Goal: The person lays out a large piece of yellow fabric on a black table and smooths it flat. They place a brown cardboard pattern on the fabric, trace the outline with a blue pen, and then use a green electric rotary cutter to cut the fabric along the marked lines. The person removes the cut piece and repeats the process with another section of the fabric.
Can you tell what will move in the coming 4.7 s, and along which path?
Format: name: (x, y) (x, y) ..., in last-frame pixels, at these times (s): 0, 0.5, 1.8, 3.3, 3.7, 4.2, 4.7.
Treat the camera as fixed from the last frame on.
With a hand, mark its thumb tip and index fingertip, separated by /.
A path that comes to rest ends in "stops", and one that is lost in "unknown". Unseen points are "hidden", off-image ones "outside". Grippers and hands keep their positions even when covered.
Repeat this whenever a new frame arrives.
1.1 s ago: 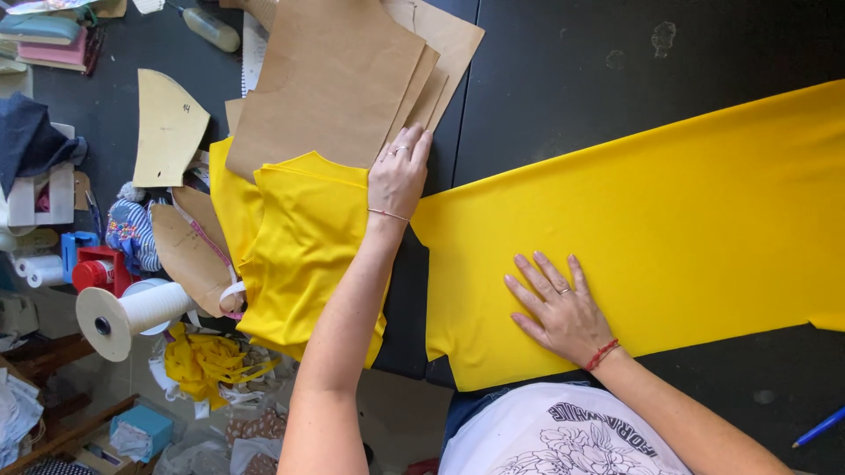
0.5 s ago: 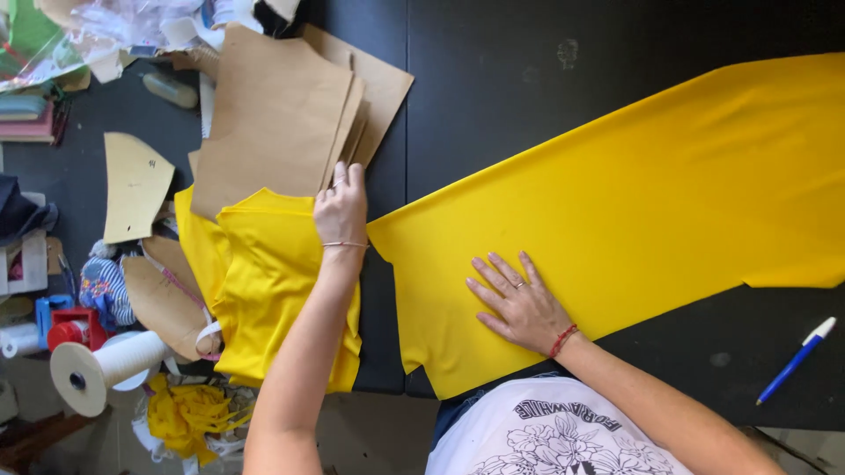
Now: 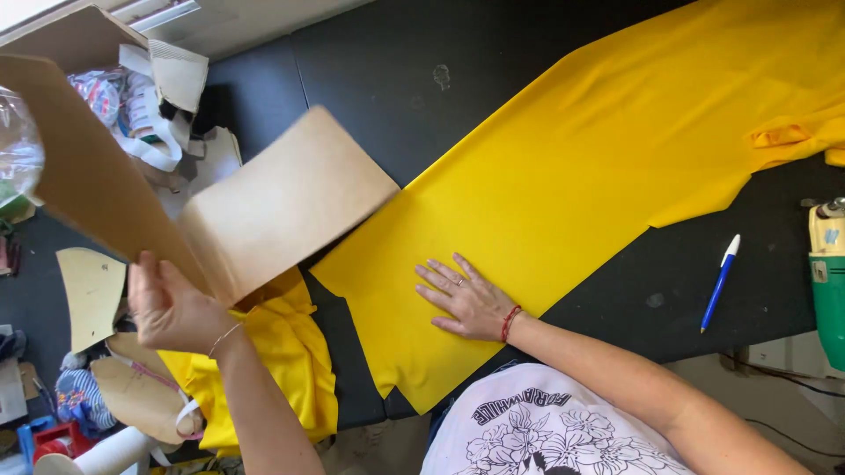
large yellow fabric: (581, 172) (581, 172) (581, 172) (702, 150) (707, 148) (717, 118) (719, 114)
long brown cardboard pattern: (205, 231) (102, 242) (509, 192) (510, 168) (508, 181) stops
left hand: (162, 261)/(142, 259) outside (525, 284)/(522, 228) (580, 165)/(554, 122) (575, 171)/(549, 127) stops
right hand: (431, 322)/(415, 286) (484, 293)/(483, 221) (571, 202)/(584, 187) (716, 15)/outside (755, 8)/outside outside outside

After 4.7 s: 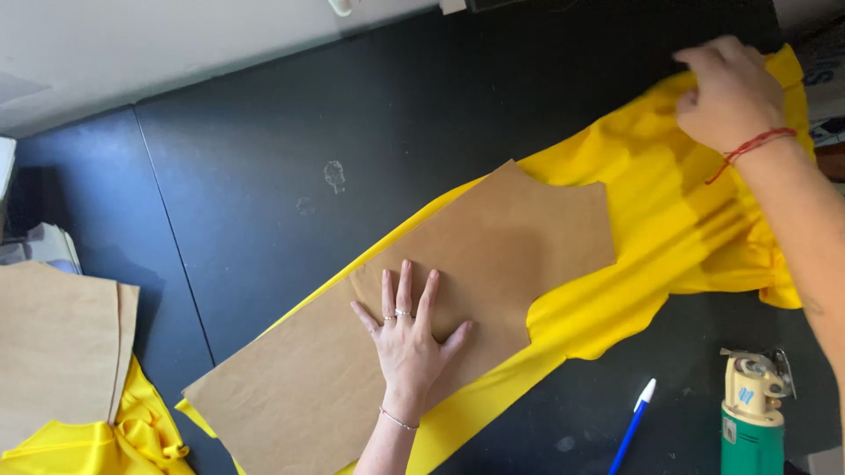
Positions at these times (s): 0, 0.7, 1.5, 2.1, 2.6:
large yellow fabric: (634, 257) (652, 249) (648, 210) (707, 241) (624, 252)
left hand: (466, 321)/(436, 272) (472, 318)/(440, 270) (471, 324)/(442, 273) (596, 241)/(589, 215) (797, 261)/(775, 250)
right hand: (697, 93)/(681, 54) (531, 136)/(558, 148) outside/(837, 131) (734, 421)/(692, 408) (762, 312)/(744, 316)

